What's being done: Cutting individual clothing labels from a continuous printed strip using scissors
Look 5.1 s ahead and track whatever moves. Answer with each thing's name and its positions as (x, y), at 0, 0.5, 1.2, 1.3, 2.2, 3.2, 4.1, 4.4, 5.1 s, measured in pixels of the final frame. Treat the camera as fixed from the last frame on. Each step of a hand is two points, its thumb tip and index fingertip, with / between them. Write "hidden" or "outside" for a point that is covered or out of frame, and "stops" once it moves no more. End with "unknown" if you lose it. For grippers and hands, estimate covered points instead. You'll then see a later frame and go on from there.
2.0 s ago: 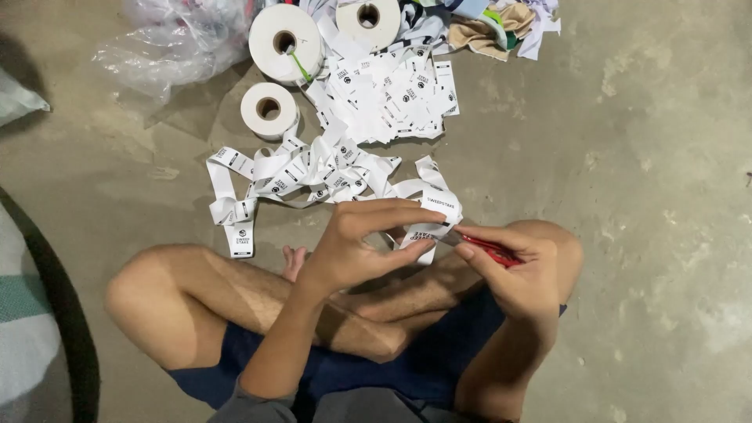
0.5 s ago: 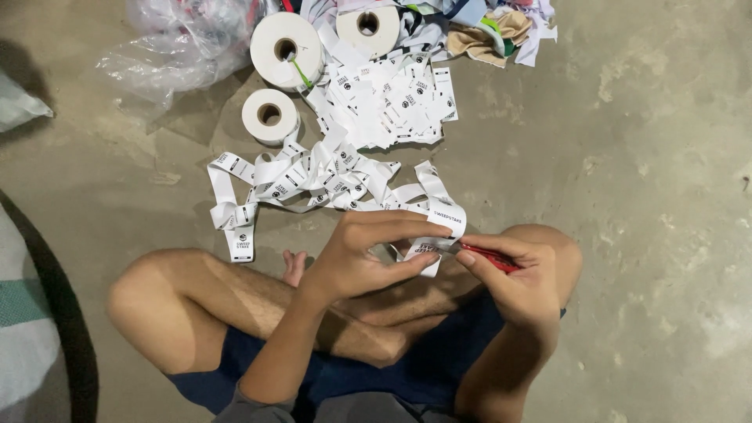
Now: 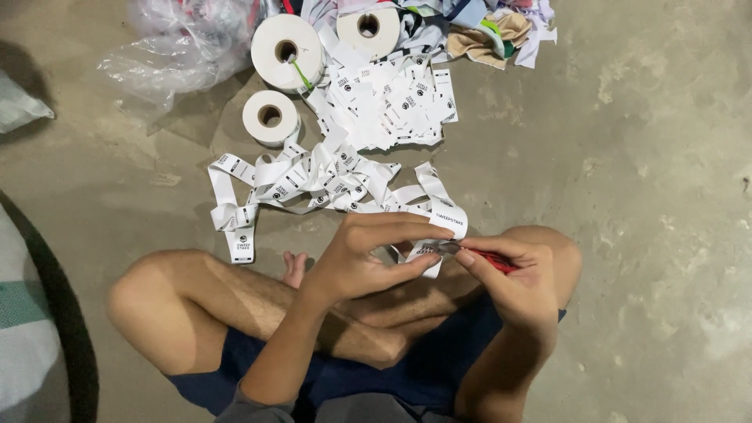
red thread snips: (482, 256) (482, 258) (484, 259) (484, 259) (484, 260) (529, 130) (511, 217) (546, 220) (481, 211)
white clothing label: (449, 220) (454, 222) (451, 227) (451, 226) (458, 229) (457, 122) (396, 132) stops
white clothing label: hidden hidden hidden hidden hidden hidden (431, 184) (474, 188) (409, 172)
left hand: (439, 260)/(456, 235) (441, 262)/(458, 240) (442, 264)/(459, 240) (441, 264)/(457, 240) (445, 269)/(463, 246) (420, 232)/(429, 190) (427, 211)/(403, 150) (442, 233)/(446, 222) (417, 212)/(423, 190)
right hand: (453, 254)/(456, 242) (452, 255)/(456, 243) (451, 255)/(454, 243) (451, 255)/(455, 243) (451, 253)/(453, 244) (453, 132)/(488, 156) (441, 214)/(488, 237) (476, 198)/(514, 235) (472, 213)/(460, 234)

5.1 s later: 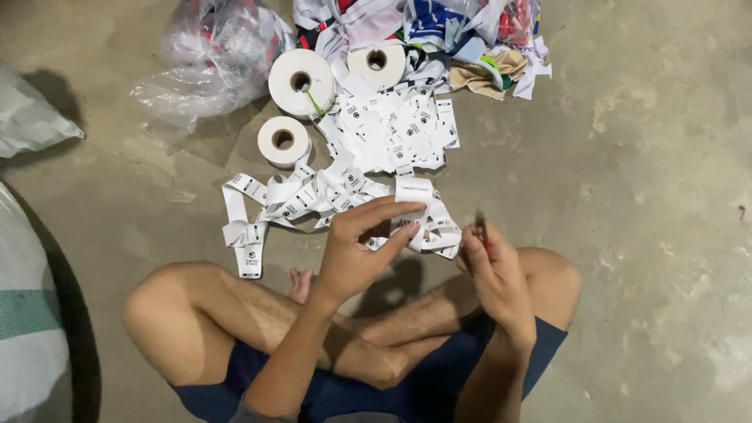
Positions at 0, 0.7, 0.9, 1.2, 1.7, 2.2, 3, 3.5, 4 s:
red thread snips: (479, 230) (469, 262) (469, 265) (471, 266) (471, 267) (469, 271) stops
white clothing label: (412, 192) (430, 216) (433, 222) (438, 226) (441, 231) (443, 236) stops
left hand: (419, 229)/(425, 208) (426, 255)/(437, 229) (430, 261)/(442, 235) (434, 263)/(446, 240) (436, 269)/(449, 246) (437, 276)/(453, 250) (437, 281)/(452, 252) stops
right hand: (471, 232)/(461, 252) (455, 260)/(451, 246) (454, 262)/(450, 247) (456, 262)/(451, 247) (454, 264)/(448, 253) (449, 266)/(442, 256) (452, 269)/(444, 262) (452, 272)/(445, 262) (448, 270)/(437, 265)

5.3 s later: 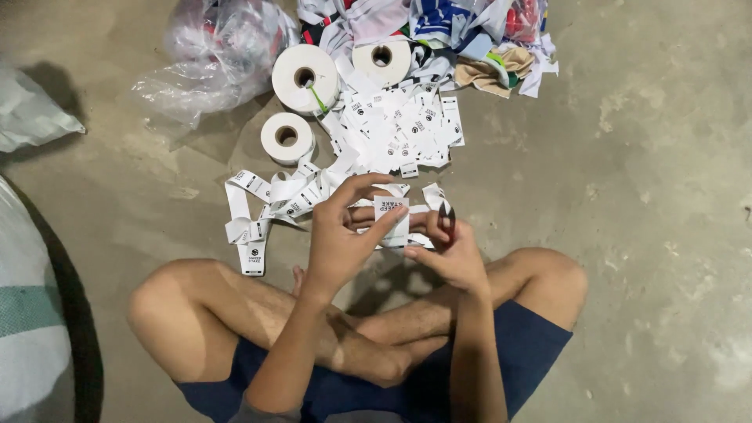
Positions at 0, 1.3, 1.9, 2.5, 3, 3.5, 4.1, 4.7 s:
red thread snips: (447, 227) (481, 240) (484, 265) (481, 272) (484, 275) (483, 277) (485, 281) (526, 221)
long white printed label strip: (315, 194) (342, 197) stops
white clothing label: (391, 220) (433, 207) (441, 213) (448, 230) (451, 230) (453, 236) (456, 237) (454, 212)
left hand: (400, 212)/(389, 179) (434, 244)/(442, 221) (431, 257)/(444, 237) (435, 270)/(453, 249) (438, 274)/(455, 252) (439, 278)/(458, 257) (442, 280)/(462, 260) (440, 264)/(458, 240)
right hand: (410, 250)/(449, 244) (483, 242)/(480, 264) (464, 265)/(462, 248) (457, 274)/(456, 255) (459, 273)/(454, 259) (459, 275)/(454, 259) (454, 277)/(450, 261) (501, 217)/(484, 228)

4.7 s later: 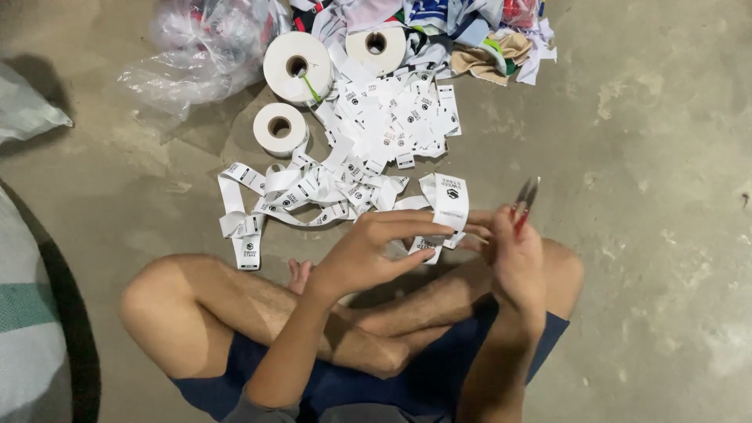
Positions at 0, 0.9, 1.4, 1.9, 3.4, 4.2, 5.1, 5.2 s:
red thread snips: (523, 209) (457, 218) (550, 224) (504, 224) (481, 264) (480, 266) stops
long white printed label strip: (333, 189) (317, 186) (335, 195) (331, 198) (329, 201) stops
white clothing label: hidden (404, 212) (490, 188) (436, 204) (447, 216) (450, 218) (454, 222) (457, 222)
left hand: (435, 254)/(453, 229) (413, 206)/(405, 179) (447, 246)/(448, 241) (433, 240)/(441, 214) (432, 259)/(447, 235) (434, 264)/(451, 239) (438, 270)/(456, 245) (441, 271)/(458, 246)
right hand: (497, 205)/(480, 217) (409, 232)/(450, 235) (483, 206)/(512, 241) (503, 227)/(482, 254) (453, 262)/(452, 246) (453, 262)/(451, 251) (448, 261)/(442, 252) (448, 265)/(443, 255)

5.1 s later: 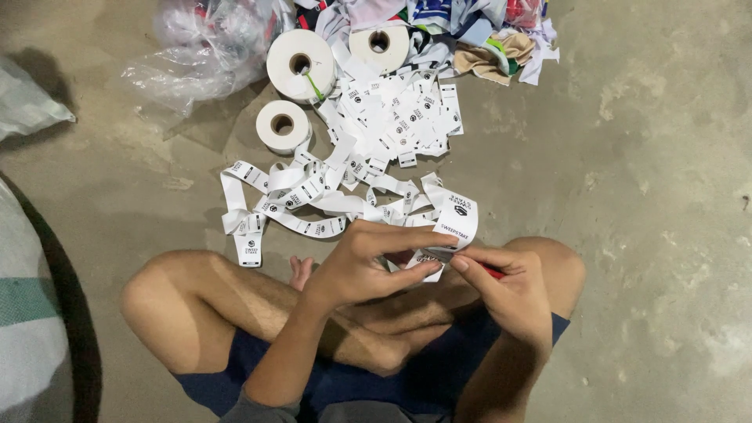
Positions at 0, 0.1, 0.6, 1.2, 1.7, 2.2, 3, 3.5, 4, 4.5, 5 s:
red thread snips: (477, 266) (479, 267) (479, 262) (469, 128) (441, 205) (563, 222) (472, 196) (500, 193) (486, 197) (510, 204) (476, 217)
long white printed label strip: (329, 196) (329, 197) (328, 197) (314, 187) (309, 191) (326, 196) stops
white clothing label: (457, 219) (459, 218) (449, 217) (421, 138) hidden hidden hidden hidden hidden hidden hidden
left hand: (440, 266)/(458, 240) (443, 267)/(461, 242) (433, 261)/(451, 230) (401, 215)/(411, 178) (410, 209)/(408, 178) (430, 236)/(438, 216) (423, 215)/(406, 182) (432, 223)/(432, 187) (414, 219)/(423, 155) (442, 250)/(434, 163) (424, 210)/(413, 157)
right hand: (450, 258)/(444, 249) (449, 262)/(444, 252) (462, 260)/(456, 255) (434, 130)/(455, 149) (409, 227)/(434, 226) (493, 195)/(522, 239) (437, 202)/(462, 220) (449, 200)/(478, 212) (445, 201)/(472, 221) (452, 196)/(485, 227) (428, 217)/(467, 241)

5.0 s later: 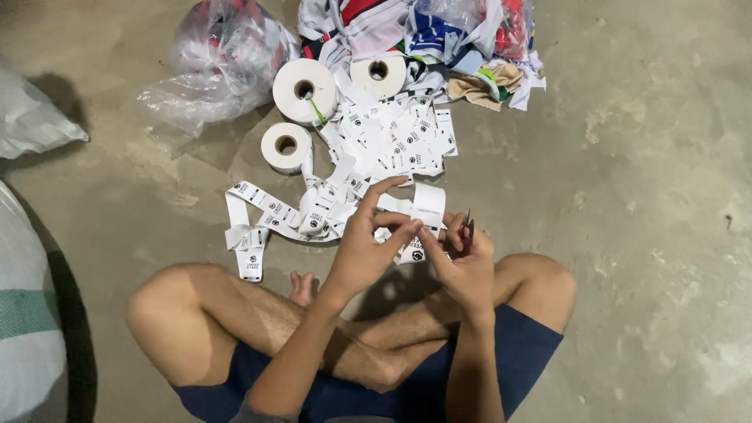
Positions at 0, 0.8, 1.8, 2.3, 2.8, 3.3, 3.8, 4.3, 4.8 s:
red thread snips: (466, 231) (459, 236) (485, 223) (512, 231) (471, 218) (467, 237) (474, 234) (484, 231) (467, 253)
long white printed label strip: (323, 211) (319, 213) (338, 219) (326, 218) stops
left hand: (417, 224)/(407, 175) (409, 217)/(404, 188) (333, 189)/(296, 165) (433, 249)/(422, 197) (418, 233)/(421, 202) (429, 259)/(445, 206) (433, 266)/(451, 221) (436, 267)/(449, 242) (417, 250)/(427, 227)
right hand: (422, 232)/(459, 254) (410, 245)/(455, 262) (447, 222)/(472, 248) (457, 222)/(493, 252) (479, 225)/(456, 249) (432, 235)/(439, 239) (434, 230)/(436, 234) (450, 227)/(451, 230) (451, 250)/(441, 235)

